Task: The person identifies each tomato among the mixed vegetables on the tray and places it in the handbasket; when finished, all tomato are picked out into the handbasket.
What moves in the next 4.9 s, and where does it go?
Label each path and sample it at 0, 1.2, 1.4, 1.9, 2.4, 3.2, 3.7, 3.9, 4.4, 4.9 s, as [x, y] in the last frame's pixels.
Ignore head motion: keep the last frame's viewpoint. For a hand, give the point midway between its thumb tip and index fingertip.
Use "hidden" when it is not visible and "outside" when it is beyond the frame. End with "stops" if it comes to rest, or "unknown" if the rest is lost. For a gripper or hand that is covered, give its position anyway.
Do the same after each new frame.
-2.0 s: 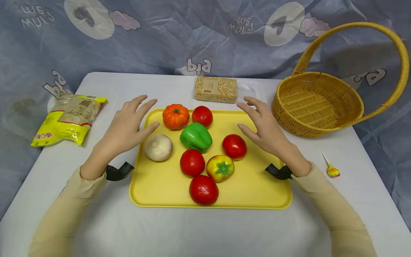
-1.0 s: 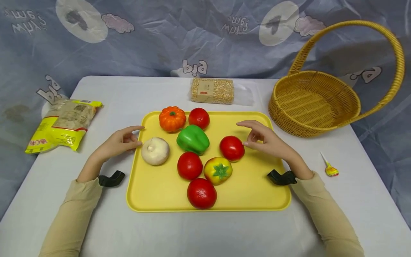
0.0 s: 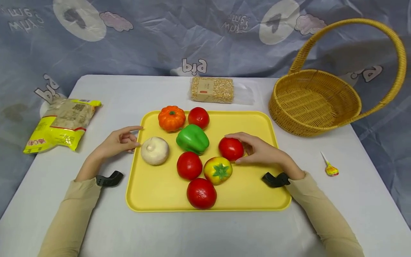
red tomato with yellow patch: [231, 148] [280, 100] [289, 94] [298, 95] [309, 99] stops
right hand: [234, 151] [285, 101] [293, 95] [301, 91] [312, 94] [319, 98] [322, 98] [324, 97] [317, 99] [290, 118]

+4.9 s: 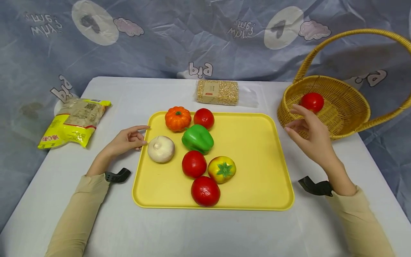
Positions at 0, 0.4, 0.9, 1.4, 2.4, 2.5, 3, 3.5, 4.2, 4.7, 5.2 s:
yellow tomato with green stem: [222, 169] [222, 169] [222, 169] [222, 169] [246, 148] [253, 143] [287, 119] [310, 109] [309, 108] [307, 106] [306, 106]
right hand: [293, 119] [266, 136] [238, 155] [225, 171] [250, 152] [257, 147] [293, 123] [315, 110] [313, 106] [312, 102] [313, 102]

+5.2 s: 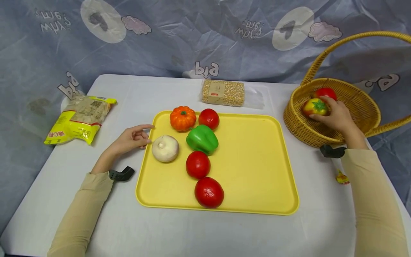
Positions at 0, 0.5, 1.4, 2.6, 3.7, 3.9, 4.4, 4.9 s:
small red tomato: [209, 119] [209, 119] [209, 119] [209, 119] [209, 119] [212, 118] [234, 115] [267, 111]
right hand: [321, 105] [327, 103] [298, 102] [229, 114] [212, 121] [215, 120] [237, 117] [272, 113]

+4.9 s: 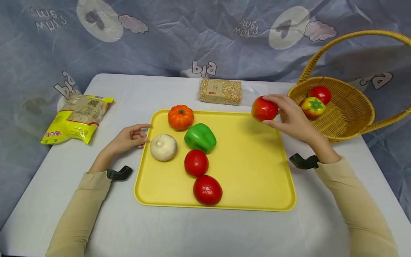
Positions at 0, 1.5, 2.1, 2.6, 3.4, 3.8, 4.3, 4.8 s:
small red tomato: [265, 109] [311, 114] [305, 108] stops
right hand: [269, 111] [313, 114] [307, 106] [311, 106] [311, 107] [288, 115] [248, 141] [224, 174]

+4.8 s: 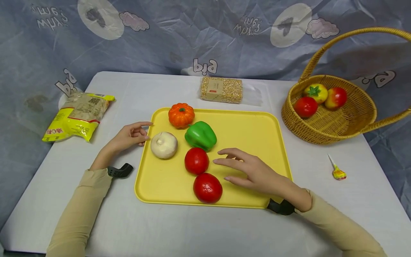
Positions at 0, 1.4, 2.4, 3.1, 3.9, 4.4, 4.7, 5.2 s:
large red tomato: [208, 188] [222, 179] [275, 136] [319, 109] [329, 109] [328, 111] stops
right hand: [224, 172] [227, 188] [281, 143] [323, 110] [333, 106] [331, 110] [333, 110] [339, 105]

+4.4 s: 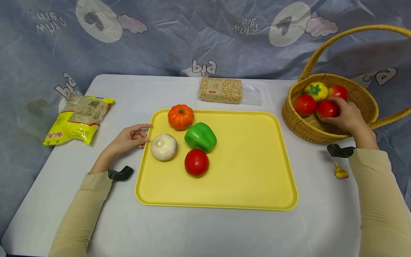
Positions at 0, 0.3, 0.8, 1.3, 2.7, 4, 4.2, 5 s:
round red tomato: [196, 163] [196, 163] [196, 163] [196, 163] [196, 163] [193, 165] [192, 167] [206, 167]
right hand: [332, 109] [333, 109] [340, 104] [330, 103] [235, 147] [194, 173] [194, 175] [208, 177]

